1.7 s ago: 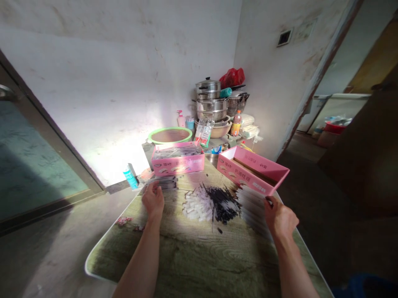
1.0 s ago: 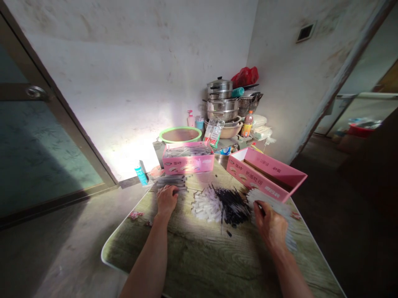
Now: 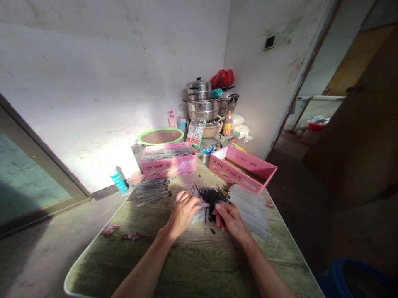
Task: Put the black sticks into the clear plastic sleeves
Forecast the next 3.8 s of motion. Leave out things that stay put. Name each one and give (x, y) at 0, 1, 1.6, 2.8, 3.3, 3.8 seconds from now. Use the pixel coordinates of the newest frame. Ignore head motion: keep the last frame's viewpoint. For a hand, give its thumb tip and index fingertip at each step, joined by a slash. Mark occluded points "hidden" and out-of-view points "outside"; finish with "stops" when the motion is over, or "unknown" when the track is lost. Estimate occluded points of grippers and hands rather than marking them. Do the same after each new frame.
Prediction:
clear plastic sleeve: (203, 204) (203, 204) (201, 204) (200, 204) (200, 199) (212, 198)
left hand: (200, 206)/(200, 206) (185, 197)/(186, 199) (185, 197)/(184, 202) (184, 197)/(182, 204) (179, 193)/(178, 200) (175, 192)/(174, 195)
right hand: (218, 205)/(214, 215) (218, 206)/(217, 214) (216, 206)/(215, 214) (216, 206)/(214, 216) (220, 205)/(222, 210) (231, 200)/(232, 206)

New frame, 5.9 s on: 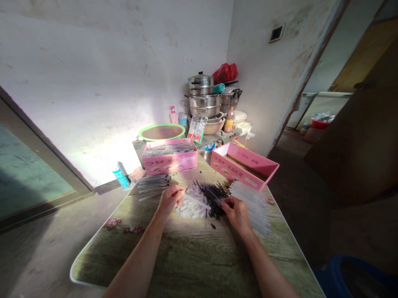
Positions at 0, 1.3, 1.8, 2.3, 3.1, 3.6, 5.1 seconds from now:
clear plastic sleeve: (198, 201) (249, 189) (251, 190) hidden hidden hidden hidden
clear plastic sleeve: hidden hidden hidden (153, 190) (205, 198) (203, 198) (203, 206)
left hand: (185, 192)/(186, 192) (190, 198)/(193, 197) (190, 199)/(193, 197) (163, 194)/(164, 193) (194, 196)/(195, 188) (188, 195)/(189, 193) (190, 197)/(188, 199)
right hand: (222, 203)/(222, 207) (253, 192)/(254, 191) (258, 194)/(261, 190) (243, 194)/(243, 192) (218, 201)/(217, 208) (218, 202)/(215, 209) (215, 208)/(216, 212)

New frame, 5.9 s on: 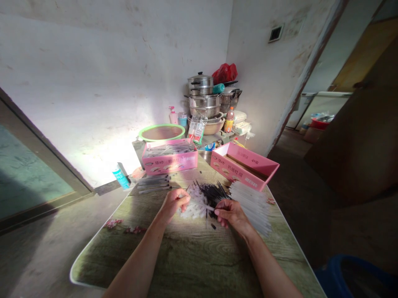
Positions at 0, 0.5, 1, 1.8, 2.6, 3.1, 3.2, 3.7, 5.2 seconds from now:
clear plastic sleeve: (204, 206) (203, 206) (200, 197) (189, 188) (204, 200) (203, 203) (202, 204) (201, 200) (247, 189)
left hand: (190, 198)/(188, 200) (189, 197)/(188, 200) (185, 194)/(184, 197) (178, 190)/(178, 189) (190, 196)/(191, 196) (190, 193)/(183, 200) (189, 192)/(182, 199) (188, 191)/(186, 197) (187, 195)/(189, 197)
right hand: (215, 209)/(217, 212) (215, 208)/(216, 213) (218, 209)/(219, 212) (230, 199)/(229, 203) (218, 202)/(218, 212) (215, 206)/(219, 219) (213, 208)/(218, 220) (216, 202)/(214, 215) (252, 192)/(253, 190)

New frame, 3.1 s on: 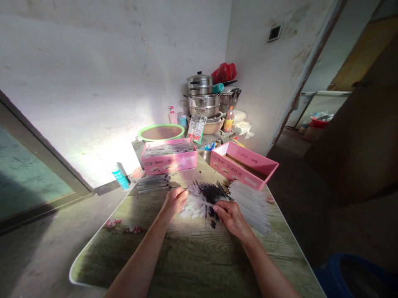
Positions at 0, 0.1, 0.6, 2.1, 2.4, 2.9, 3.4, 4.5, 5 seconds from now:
clear plastic sleeve: (203, 203) (202, 204) (201, 200) (246, 188) (252, 187) hidden hidden hidden hidden
clear plastic sleeve: hidden hidden hidden hidden hidden hidden (156, 190) (202, 198) (201, 201)
left hand: (189, 193)/(183, 200) (189, 192)/(181, 199) (187, 191)/(185, 197) (187, 195)/(189, 197) (185, 196)/(189, 196) (165, 190)/(167, 182) (164, 193)/(166, 192) (188, 193)/(189, 192) (188, 194)/(186, 196)
right hand: (214, 206)/(219, 219) (213, 207)/(218, 220) (215, 202)/(213, 215) (252, 192)/(253, 190) (259, 191)/(261, 188) (244, 193)/(244, 190) (233, 196)/(232, 194) (217, 201)/(214, 208) (214, 205)/(213, 212)

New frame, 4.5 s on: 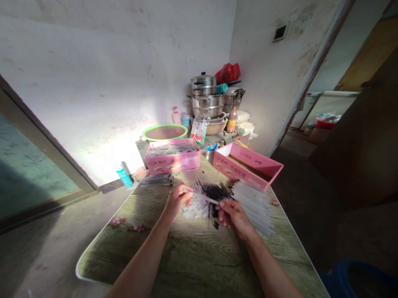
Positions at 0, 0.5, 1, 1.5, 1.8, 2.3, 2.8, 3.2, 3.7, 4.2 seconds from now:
clear plastic sleeve: (206, 199) (205, 201) (205, 203) (201, 198) (199, 195) (204, 198) (184, 189) (207, 199) (210, 198) (246, 189)
left hand: (191, 193)/(192, 192) (191, 194)/(189, 196) (191, 194)/(189, 195) (189, 193)/(187, 195) (187, 191)/(185, 194) (189, 192)/(187, 194) (174, 185)/(172, 186) (192, 195)/(191, 194) (184, 188)/(182, 196) (191, 199)/(192, 198)
right hand: (221, 201)/(218, 209) (217, 206)/(216, 213) (216, 208)/(218, 212) (218, 208)/(221, 209) (220, 209)/(220, 209) (221, 204)/(216, 206) (234, 198)/(235, 205) (224, 200)/(221, 210) (224, 201)/(225, 209) (252, 191)/(250, 193)

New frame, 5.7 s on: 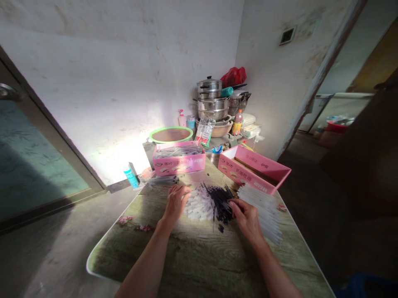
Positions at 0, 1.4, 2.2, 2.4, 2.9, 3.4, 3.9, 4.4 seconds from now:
clear plastic sleeve: (185, 191) (211, 202) (211, 203) (211, 204) (211, 205) (204, 195) (209, 200) (196, 191)
left hand: (187, 193)/(188, 193) (196, 195)/(197, 199) (197, 195)/(196, 200) (196, 195)/(196, 199) (196, 195)/(196, 199) (189, 191)/(190, 195) (195, 194)/(195, 197) (185, 189)/(185, 191)
right hand: (234, 202)/(231, 202) (226, 206)/(223, 215) (224, 208)/(223, 215) (223, 211)/(223, 213) (223, 211)/(224, 215) (227, 209)/(228, 211) (226, 207)/(222, 209) (243, 204)/(240, 207)

